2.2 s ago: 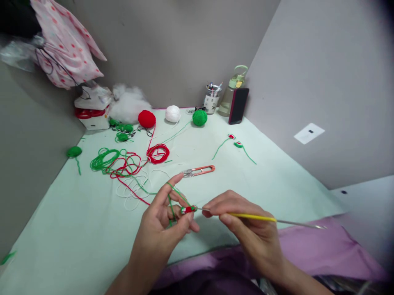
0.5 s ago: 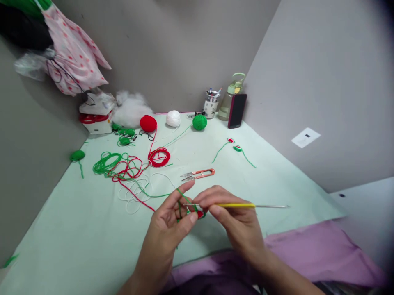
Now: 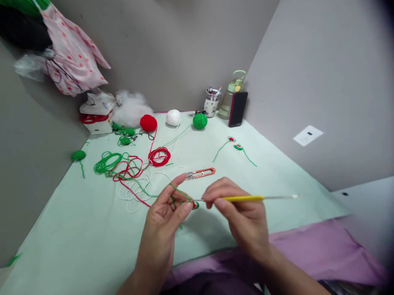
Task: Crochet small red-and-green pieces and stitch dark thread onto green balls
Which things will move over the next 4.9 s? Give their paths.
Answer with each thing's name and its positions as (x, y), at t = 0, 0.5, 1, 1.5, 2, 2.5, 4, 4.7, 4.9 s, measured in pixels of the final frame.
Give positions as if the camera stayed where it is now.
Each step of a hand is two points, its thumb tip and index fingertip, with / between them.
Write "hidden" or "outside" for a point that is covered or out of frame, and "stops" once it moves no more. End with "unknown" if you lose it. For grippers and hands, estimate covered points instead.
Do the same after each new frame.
yellow-handled crochet hook: (244, 198) (239, 202) (231, 230) (241, 204) (222, 245) (244, 205) (237, 136) (202, 165) (202, 159)
small red-and-green crochet piece: (195, 205) (199, 207) (197, 205) (195, 204) (195, 206) (194, 208) (194, 183) (188, 173) (189, 173)
left hand: (193, 199)/(182, 175) (198, 201)/(189, 177) (195, 194)/(183, 171) (199, 199)/(190, 179) (196, 198)/(187, 175) (197, 198)/(190, 181) (201, 176)/(201, 174) (190, 173)/(188, 179) (192, 173)/(186, 181)
right hand: (211, 201)/(201, 203) (207, 199)/(197, 202) (204, 206)/(194, 203) (207, 201)/(195, 202) (205, 209)/(192, 206) (207, 201)/(196, 202) (227, 140)/(216, 136) (192, 169)/(193, 180) (194, 164)/(196, 178)

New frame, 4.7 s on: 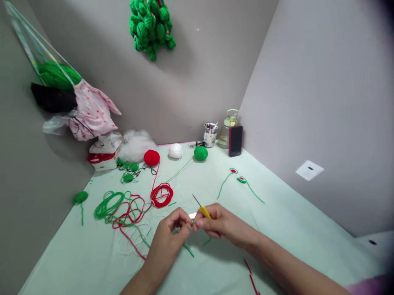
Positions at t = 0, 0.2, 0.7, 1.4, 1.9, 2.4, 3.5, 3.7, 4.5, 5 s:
yellow-handled crochet hook: (206, 213) (200, 193) (203, 176) (213, 203) (206, 206) (229, 199) (191, 231) (213, 206) (211, 224) (191, 206)
small red-and-green crochet piece: (191, 223) (193, 223) (196, 224) (196, 221) (191, 221) (191, 223) (187, 224) (209, 205) (221, 196) (221, 196)
right hand: (196, 221)/(197, 231) (198, 212)/(200, 227) (203, 196)/(203, 208) (198, 213)/(198, 211) (193, 217)/(194, 217) (212, 201)/(209, 202) (187, 232)/(188, 227) (206, 209)/(209, 211) (213, 220)/(203, 221) (188, 211)/(184, 195)

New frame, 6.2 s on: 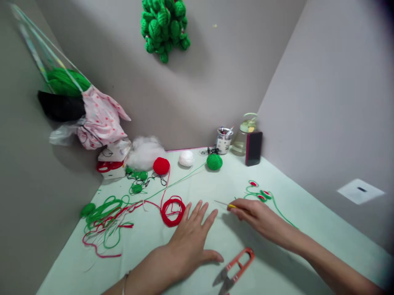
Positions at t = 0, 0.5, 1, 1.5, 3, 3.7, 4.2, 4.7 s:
yellow-handled crochet hook: (232, 206) (218, 217) stops
small green crocheted ball: hidden hidden hidden hidden (141, 204) (204, 214) (205, 217) (219, 193)
dark thread with needle: (157, 179) (157, 179) (150, 178) (167, 167) (216, 174) (219, 190) (219, 190) (209, 194)
left hand: (220, 263)/(216, 213) (179, 224)/(176, 232) unknown
right hand: (232, 206)/(232, 214) (193, 193)/(191, 198) (149, 183)/(149, 177) (187, 154)/(189, 154) (241, 160)/(243, 161) (212, 215)/(202, 208) (207, 223)/(204, 212) (223, 189)/(216, 190)

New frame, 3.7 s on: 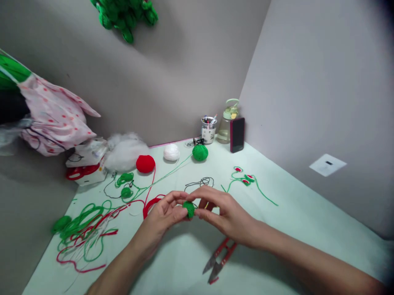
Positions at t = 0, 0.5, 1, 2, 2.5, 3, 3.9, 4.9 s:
small green crocheted ball: (188, 210) (189, 212) (203, 186) (183, 203) (150, 193) (172, 216) (150, 190) (175, 198)
dark thread with needle: (202, 183) (202, 183) (192, 189) (194, 210) (185, 202) (186, 222) hidden (197, 209)
left hand: (190, 207)/(191, 198) (190, 201)/(192, 211) (178, 197)/(196, 200) (187, 202)/(185, 186) (157, 189)/(160, 188) (191, 207)/(195, 217) (152, 187)/(155, 184) (173, 197)/(179, 190)
right hand: (197, 210)/(186, 204) (192, 218)/(188, 207) (206, 181)/(200, 183) (196, 192)/(193, 187) (209, 188)/(207, 192) (189, 190)/(194, 195) unknown

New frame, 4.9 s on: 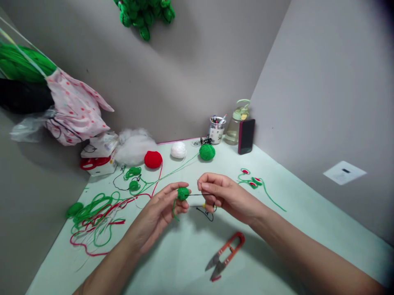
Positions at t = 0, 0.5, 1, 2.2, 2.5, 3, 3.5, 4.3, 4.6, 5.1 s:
dark thread with needle: (205, 205) (201, 206) (201, 213) (203, 197) (188, 191) (189, 198) (206, 227) (207, 224) stops
left hand: (182, 191)/(187, 186) (183, 191)/(187, 188) (177, 187)/(180, 193) (183, 196)/(176, 184) (183, 196)/(178, 185) (184, 197)/(178, 186) (184, 198)/(178, 193) (186, 200)/(181, 194) (188, 199)/(182, 195) (183, 196)/(177, 190)
right hand: (200, 184)/(201, 190) (196, 187)/(198, 188) (190, 202)/(183, 197) (200, 188)/(202, 196) (193, 200)/(186, 207) (190, 208)/(189, 215) (190, 208)/(190, 217) (193, 206)/(194, 214) (188, 203)/(193, 208) (191, 204)/(182, 204)

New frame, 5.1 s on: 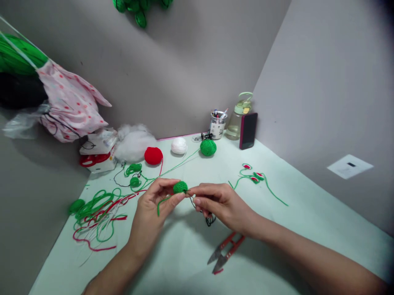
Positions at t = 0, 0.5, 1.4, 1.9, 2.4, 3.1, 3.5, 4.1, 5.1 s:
small green crocheted ball: (180, 188) (180, 188) (186, 190) (184, 190) (183, 190) (190, 199) (195, 206) (181, 193) (182, 190)
dark thread with needle: (209, 218) (209, 217) (207, 215) (204, 201) (196, 205) (199, 212) (207, 216) (205, 210) (203, 201)
left hand: (184, 192)/(179, 186) (182, 190)/(178, 186) (187, 195)/(189, 184) (182, 197)/(181, 178) (185, 195)/(185, 185) (193, 206)/(195, 195) (196, 211)/(202, 203) (181, 198)/(185, 187) (182, 196)/(181, 183)
right hand: (192, 200)/(183, 200) (196, 198)/(184, 198) (198, 181)/(187, 194) (201, 191)/(198, 199) (195, 201)/(194, 204) (196, 200)/(195, 205) (205, 172)/(209, 179) unknown

